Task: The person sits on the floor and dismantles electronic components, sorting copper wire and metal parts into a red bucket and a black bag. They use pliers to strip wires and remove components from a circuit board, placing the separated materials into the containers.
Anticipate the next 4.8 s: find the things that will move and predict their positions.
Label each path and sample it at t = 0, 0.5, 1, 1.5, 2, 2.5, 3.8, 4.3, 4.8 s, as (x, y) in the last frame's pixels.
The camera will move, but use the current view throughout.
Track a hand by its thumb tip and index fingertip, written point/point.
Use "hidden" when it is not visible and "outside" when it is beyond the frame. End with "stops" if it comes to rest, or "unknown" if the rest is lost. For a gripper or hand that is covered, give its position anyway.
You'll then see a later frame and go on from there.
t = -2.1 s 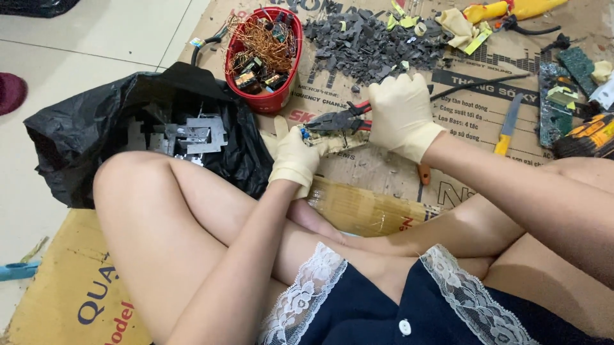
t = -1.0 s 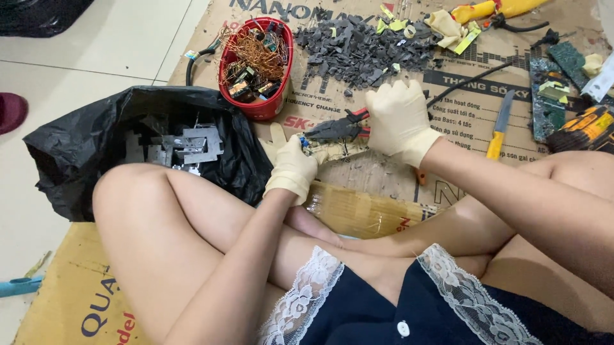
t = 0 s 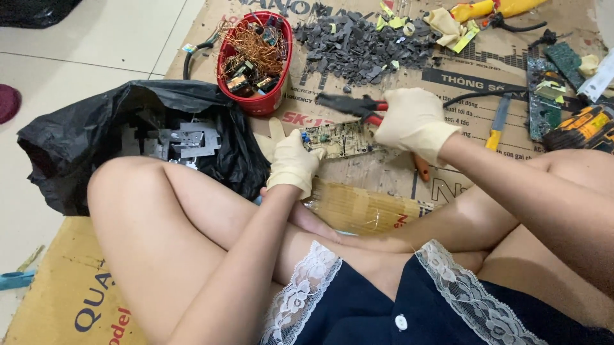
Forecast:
red and black pliers: (365, 108) (385, 142) (384, 181) (383, 166) (440, 174) (440, 174) (440, 174) (369, 165) (377, 162)
long circuit board with black cables: (343, 140) (376, 148) (376, 148) (376, 148) (376, 148) (376, 148) (376, 148) (361, 146) (361, 139)
small dark component: hidden (343, 119) (345, 156) (325, 162) (349, 171) (357, 169) hidden hidden hidden
left hand: (322, 153)/(303, 145) (322, 135)/(315, 117) (344, 163)/(336, 150) (318, 160)/(313, 158) (337, 165)/(332, 169) (345, 164)/(342, 169) (264, 131)/(266, 129) (273, 159)/(270, 153) (282, 158)/(268, 154)
right hand: (381, 130)/(390, 121) (400, 173)/(394, 161) (396, 216)/(387, 205) (386, 186)/(395, 170) (356, 175)/(355, 174) (367, 168)/(363, 171) (381, 150)/(377, 159) (374, 184)/(387, 172) (377, 176)/(388, 177)

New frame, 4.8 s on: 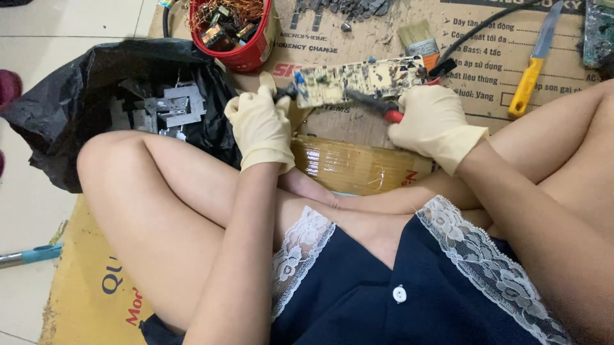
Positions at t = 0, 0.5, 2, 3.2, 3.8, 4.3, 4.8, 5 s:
red and black pliers: (386, 109) (369, 108) (379, 108) (378, 136) (376, 132) (368, 130) (382, 127) (396, 119)
long circuit board with black cables: (359, 82) (363, 80) (379, 80) (369, 92) (369, 95) (364, 96) (382, 92) (385, 90)
left hand: (288, 117)/(273, 115) (289, 89)/(281, 102) (323, 101)/(312, 103) (345, 131)/(327, 106) (345, 136)/(326, 108) (342, 140)/(323, 110) (338, 136)/(317, 99) (338, 136)/(314, 96)
right hand: (394, 125)/(407, 125) (364, 132)/(367, 126) (384, 127)/(416, 106) (416, 151)/(410, 146) (417, 145)/(411, 147) (406, 137)/(372, 91) (403, 143)/(417, 143) (415, 137)/(430, 133)

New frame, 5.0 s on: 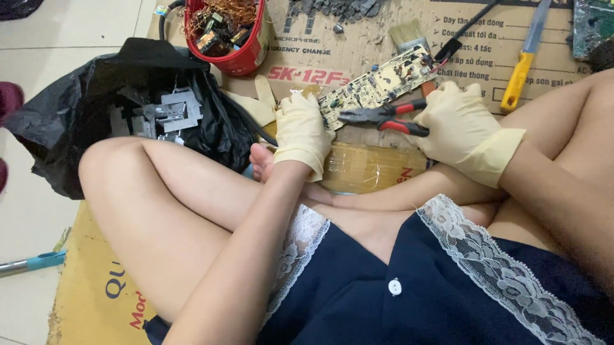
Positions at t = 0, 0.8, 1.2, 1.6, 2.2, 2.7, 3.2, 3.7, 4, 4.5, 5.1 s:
red and black pliers: (386, 117) (373, 91) (374, 106) (358, 118) (415, 68) (511, 56) (493, 80) (497, 80) (497, 82) (494, 85) (502, 78)
long circuit board with black cables: (372, 88) (359, 107) (368, 101) (375, 96) (366, 106) (374, 89) (375, 91) (377, 91) (378, 87) stops
left hand: (333, 135)/(308, 96) (326, 133)/(314, 111) (324, 125)/(316, 111) (323, 124)/(317, 114) (325, 132)/(317, 116) (341, 120)/(331, 86) (392, 101)/(387, 83) (402, 89)/(397, 82) (395, 82)/(391, 80) (388, 77)/(385, 81) (388, 75)/(385, 80)
right hand: (407, 135)/(422, 131) (419, 79)/(423, 70) (393, 122)/(415, 121) (361, 102)/(387, 119) (416, 58)/(441, 81) (521, 46)/(514, 69) (501, 64)/(490, 75) (506, 63)/(492, 73) (504, 64)/(493, 75) (502, 68)/(485, 80) (508, 65)/(494, 78)

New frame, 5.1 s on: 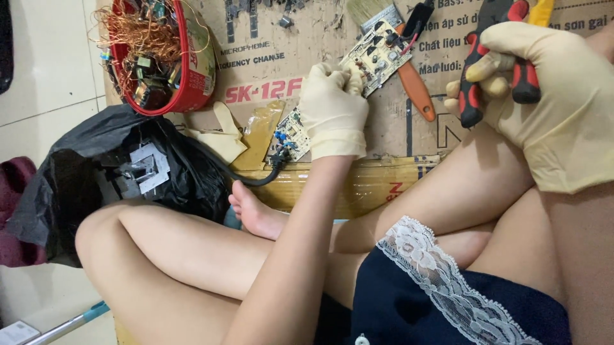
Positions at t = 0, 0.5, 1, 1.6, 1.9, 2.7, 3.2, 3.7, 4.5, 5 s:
red and black pliers: (496, 52) (497, 47) (505, 48) (505, 56) (505, 59) (501, 60) (490, 43) outside (378, 46) (354, 66)
long circuit board with black cables: (341, 94) (343, 85) (333, 99) (352, 113) (354, 116) (356, 117) (332, 122) (325, 121) (316, 127) (314, 129)
left hand: (351, 77)/(350, 83) (364, 94)/(344, 62) (302, 65)/(349, 50) (351, 78)/(370, 86) (353, 79)/(374, 87) (359, 77)/(369, 90) (352, 139)/(338, 122) (352, 124)/(326, 99) (342, 124)/(317, 103) (334, 123)/(315, 101)
right hand: (501, 28)/(484, 55) (503, 30)/(490, 38) (506, 36)/(499, 40) (503, 37)/(491, 50) (503, 40)/(495, 49) (501, 38)/(494, 50) (482, 35)/(477, 44) (435, 31)/(477, 72) outside outside/(318, 34)

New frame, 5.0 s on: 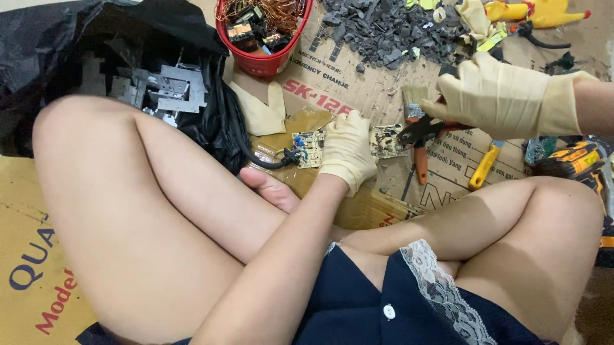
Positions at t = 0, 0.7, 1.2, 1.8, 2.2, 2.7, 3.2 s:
red and black pliers: (430, 127) (437, 135) (441, 145) (470, 142) (447, 182) (471, 193) (475, 99)
long circuit board with black cables: (349, 146) (348, 141) (349, 151) (360, 146) (360, 146) (374, 148) (362, 113)
left hand: (369, 151)/(366, 128) (368, 150)/(371, 109) (314, 152)/(303, 138) (318, 154)/(302, 127) (314, 146)/(300, 128) (349, 166)/(341, 137) (339, 126)/(320, 93)
right hand: (473, 103)/(426, 95) (483, 138)/(477, 122) (478, 156)/(472, 154) (445, 166)/(442, 170) (456, 169)/(445, 179) (477, 190)/(461, 199) (449, 135)/(448, 141)

